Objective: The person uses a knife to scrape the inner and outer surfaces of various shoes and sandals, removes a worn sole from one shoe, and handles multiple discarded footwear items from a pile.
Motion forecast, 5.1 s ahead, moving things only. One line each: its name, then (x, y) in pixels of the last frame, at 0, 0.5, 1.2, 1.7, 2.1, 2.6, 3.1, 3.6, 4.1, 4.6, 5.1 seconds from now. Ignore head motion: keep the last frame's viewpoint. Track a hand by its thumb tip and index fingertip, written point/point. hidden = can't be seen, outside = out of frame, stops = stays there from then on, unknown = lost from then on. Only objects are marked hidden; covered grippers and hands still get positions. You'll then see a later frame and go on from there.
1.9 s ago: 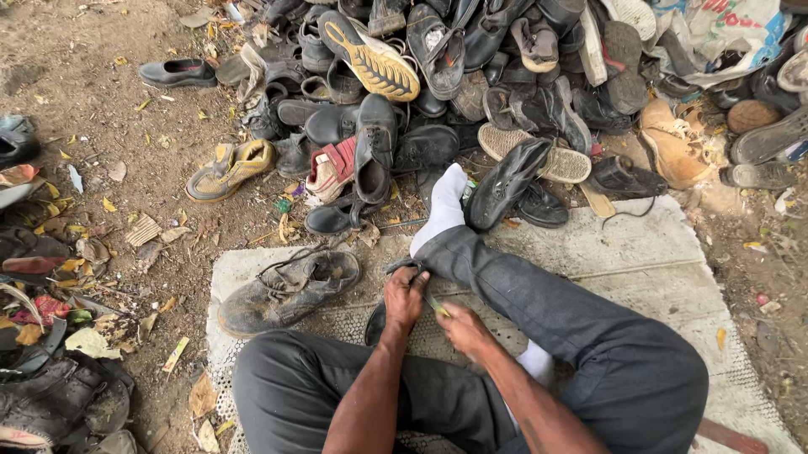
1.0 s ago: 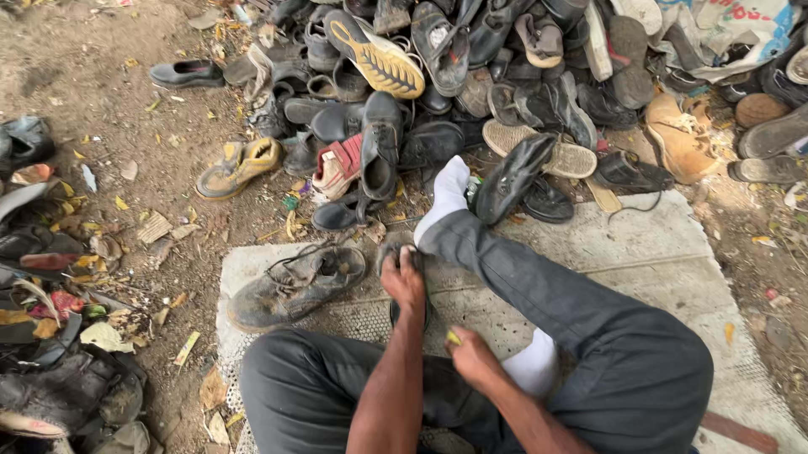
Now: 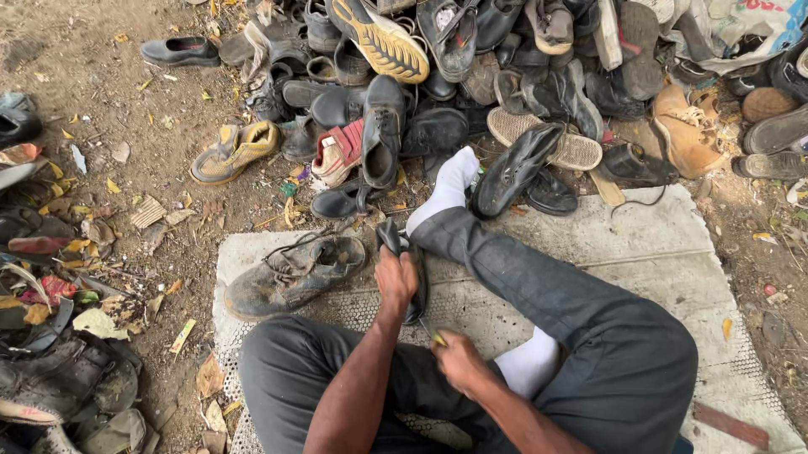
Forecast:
knife with yellow handle: (432, 333) (430, 336) (405, 262) (416, 309) (415, 311) (411, 316) (459, 299) (483, 311) (605, 264) (537, 274) (526, 282)
worn dark shoe sole: (412, 280) (416, 283) (413, 291) (411, 276) (411, 276) (411, 276) (411, 276) (440, 337) hidden hidden hidden
black shoe upper: (394, 250) (377, 253) (373, 255) (362, 261) (355, 272) (347, 289) hidden hidden hidden hidden hidden
dusty grey lace-up shoe: (295, 276) (295, 276) (295, 276) (295, 276) (295, 276) (295, 276) (295, 276) (292, 279) (325, 269) (382, 251) (394, 262)
left hand: (407, 253)/(394, 250) (385, 260)/(386, 253) (383, 259)/(361, 266) (369, 269)/(354, 276) (362, 278)/(350, 284) (341, 283)/(329, 293) (87, 363)/(97, 355) (334, 278)/(313, 248) (332, 295)/(344, 244) (419, 269)/(364, 235) (397, 298)/(396, 241)
right hand: (430, 345)/(431, 345) (421, 347)/(423, 346) (412, 273)/(402, 256) (425, 315)/(415, 302) (431, 324)/(422, 315) (431, 341)/(419, 326) (441, 302)/(446, 306) (483, 321)/(487, 329) (597, 249)/(583, 245) (536, 286)/(524, 281) (525, 296)/(512, 289)

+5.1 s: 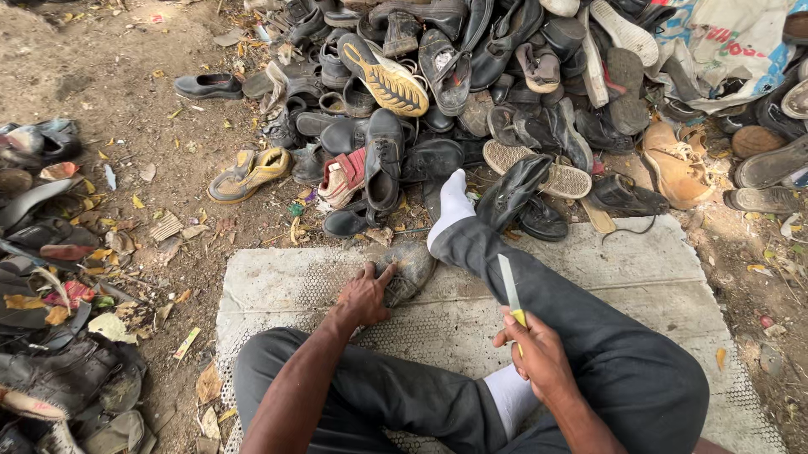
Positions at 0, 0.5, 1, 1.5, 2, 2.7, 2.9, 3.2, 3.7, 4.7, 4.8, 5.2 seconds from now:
knife with yellow handle: (514, 305) (487, 318) (489, 326) (471, 334) (476, 331) (410, 295) (401, 291) (402, 296) (407, 297) (418, 313) stops
dusty grey lace-up shoe: (391, 282) (397, 285) (397, 283) (406, 266) (410, 271) (395, 274) (393, 273) (396, 276) (396, 277) (403, 269) stops
left hand: (391, 318)/(394, 262) (401, 320)/(392, 260) (394, 322)/(363, 286) (410, 301)/(382, 259) (408, 303)/(400, 285) (397, 302)/(391, 291) (398, 303)/(392, 294) (397, 305)/(392, 298) (398, 305)/(390, 299) (396, 304)/(396, 283) (395, 306)/(395, 287) (400, 310)/(398, 291)
right hand: (512, 319)/(501, 312) (487, 331)/(477, 328) (490, 339)/(481, 339) (480, 357)/(466, 342) (480, 349)/(472, 350) (426, 310)/(422, 291) (417, 307)/(416, 291) (424, 313)/(420, 297) (425, 323)/(421, 301) (432, 335)/(429, 311) stops

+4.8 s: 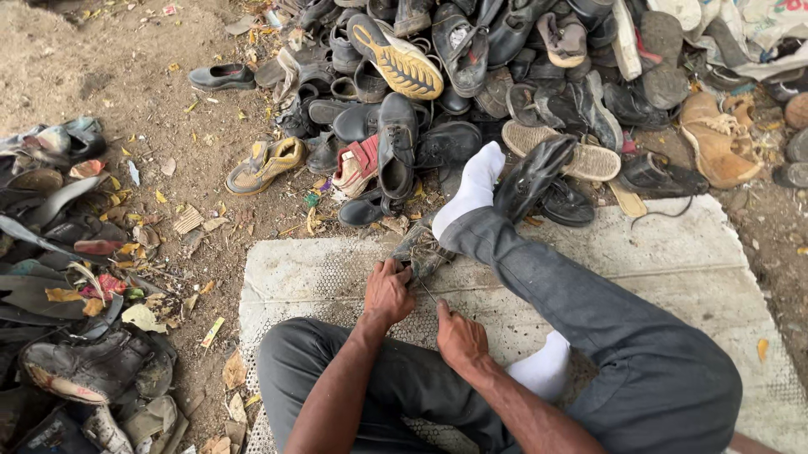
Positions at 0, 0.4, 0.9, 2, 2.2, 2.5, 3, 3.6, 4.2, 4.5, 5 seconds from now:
knife with yellow handle: (433, 298) (435, 295) (436, 300) (440, 298) (436, 299) (444, 305) (438, 328) (453, 341) (467, 351) (477, 363) (484, 356)
dusty grey lace-up shoe: (419, 256) (420, 254) (425, 256) (428, 265) (427, 267) (428, 269) (430, 265) (442, 264) (456, 277) (466, 284) (471, 274)
left hand: (411, 291)/(411, 273) (416, 296)/(414, 277) (406, 304)/(411, 286) (440, 307)/(426, 301) (437, 302)/(421, 299) (437, 301)/(424, 305) (434, 296)/(422, 302) (445, 296)/(432, 302) (466, 300)/(456, 302) (472, 300)/(467, 301) (497, 338)/(480, 313)
right hand: (448, 321)/(446, 299) (448, 320)/(446, 300) (450, 326)/(448, 303) (452, 309)/(450, 294) (447, 305)/(447, 297) (448, 315)/(448, 320) (440, 337)/(437, 344) (451, 350)/(451, 354) (463, 362)/(472, 351) (469, 370)/(465, 375) (478, 367)/(471, 372)

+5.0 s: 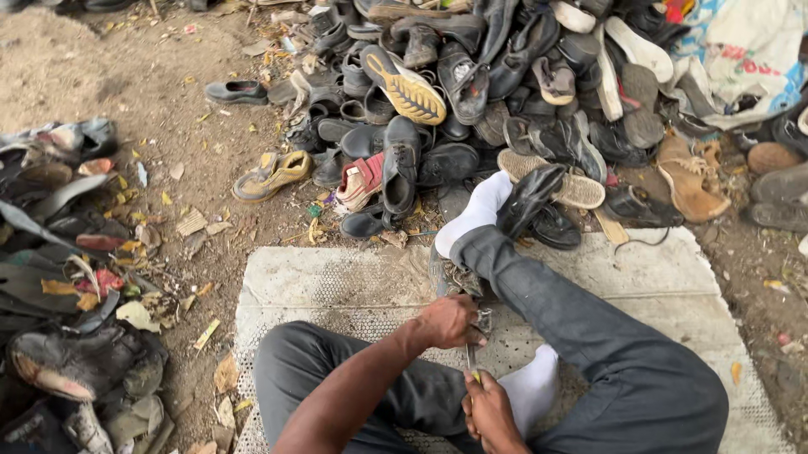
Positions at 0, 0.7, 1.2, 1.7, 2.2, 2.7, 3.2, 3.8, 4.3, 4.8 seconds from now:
knife with yellow handle: (473, 367) (468, 327) (462, 351) (448, 342) (430, 347) (438, 337) (454, 330) (436, 301) (430, 316) (422, 317)
dusty grey lace-up shoe: (460, 288) (403, 281) (398, 286) (395, 279) (398, 278) (406, 278) (402, 287) (379, 299) stops
left hand: (485, 348)/(469, 326) (464, 307)/(449, 304) (461, 305)/(438, 311) (455, 295)/(427, 305) (441, 286)/(420, 301) (439, 299)/(435, 287) (429, 306)/(431, 299) (428, 280)/(419, 280) (431, 279)/(424, 275) (428, 277)/(422, 281)
right hand: (468, 378)/(461, 384) (468, 331)/(472, 339) (461, 354)/(466, 355) (443, 354)/(442, 358) (432, 348)/(426, 367) (433, 341)/(428, 340) (450, 334)/(444, 338) (437, 304)/(438, 297) (428, 323)/(427, 327) (424, 326)/(419, 321)

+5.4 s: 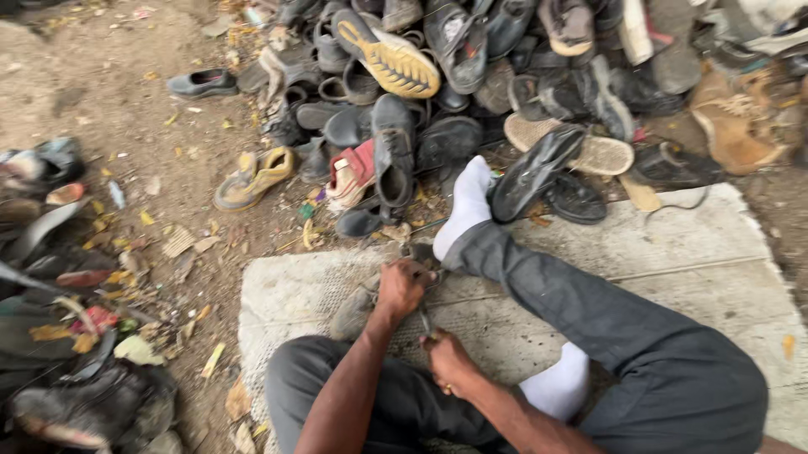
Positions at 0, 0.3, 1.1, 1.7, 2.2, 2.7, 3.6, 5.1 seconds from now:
knife with yellow handle: (427, 328) (444, 325) (434, 285) (438, 299) (432, 303) (427, 324) (411, 337) (438, 362)
dusty grey lace-up shoe: (379, 296) (391, 290) (410, 290) (408, 284) (402, 281) (401, 286) (399, 280) (406, 277)
left hand: (436, 274)/(430, 274) (445, 291)/(427, 261) (434, 270)/(409, 255) (432, 264)/(412, 259) (421, 260)/(404, 268) (409, 258)/(393, 266) (404, 255)/(393, 268) (435, 312)/(394, 255)
right hand: (425, 336)/(425, 326) (436, 334)/(433, 339) (436, 286)/(442, 288) (439, 301)/(447, 309) (436, 315)/(439, 322) (428, 335)/(425, 332) (411, 340)/(409, 339) (431, 344)/(423, 348)

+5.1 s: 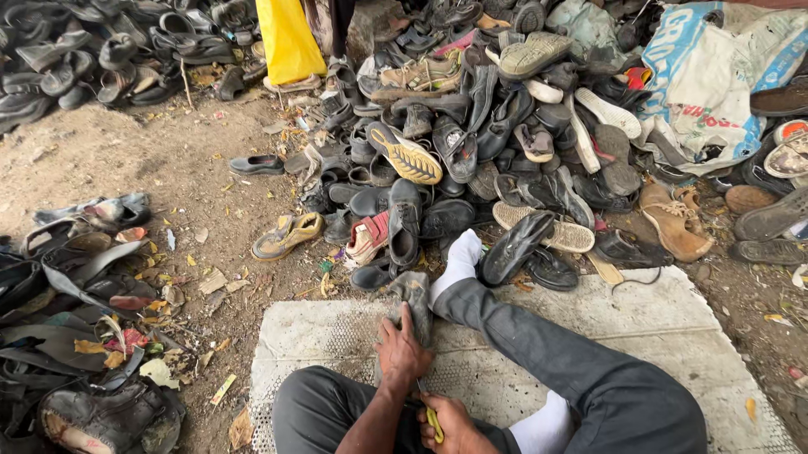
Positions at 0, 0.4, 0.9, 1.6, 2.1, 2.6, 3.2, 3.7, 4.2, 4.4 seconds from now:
knife with yellow handle: (431, 414) (433, 381) (447, 395) (428, 366) (423, 399) (416, 379) (407, 389) (412, 398) (423, 401) (434, 396)
dusty grey lace-up shoe: (408, 322) (402, 306) (405, 324) (397, 317) (397, 327) (394, 327) (388, 330) (391, 322) (399, 309) (400, 309)
left hand: (431, 355)/(398, 302) (433, 323)/(385, 291) (432, 335)/(380, 313) (425, 325)/(372, 296) (413, 326)/(369, 300) (395, 331)/(364, 304) (371, 331)/(365, 309) (391, 325)/(371, 322) (417, 353)/(413, 365) (419, 349)/(418, 358)
right hand: (425, 395)/(418, 399) (433, 370)/(434, 384) (444, 383)/(440, 381) (427, 373)/(423, 362) (423, 400)/(424, 378) (416, 397)/(416, 367) (408, 411)/(408, 371) (408, 409)/(411, 373) (419, 406)/(417, 416) (435, 399)/(430, 406)

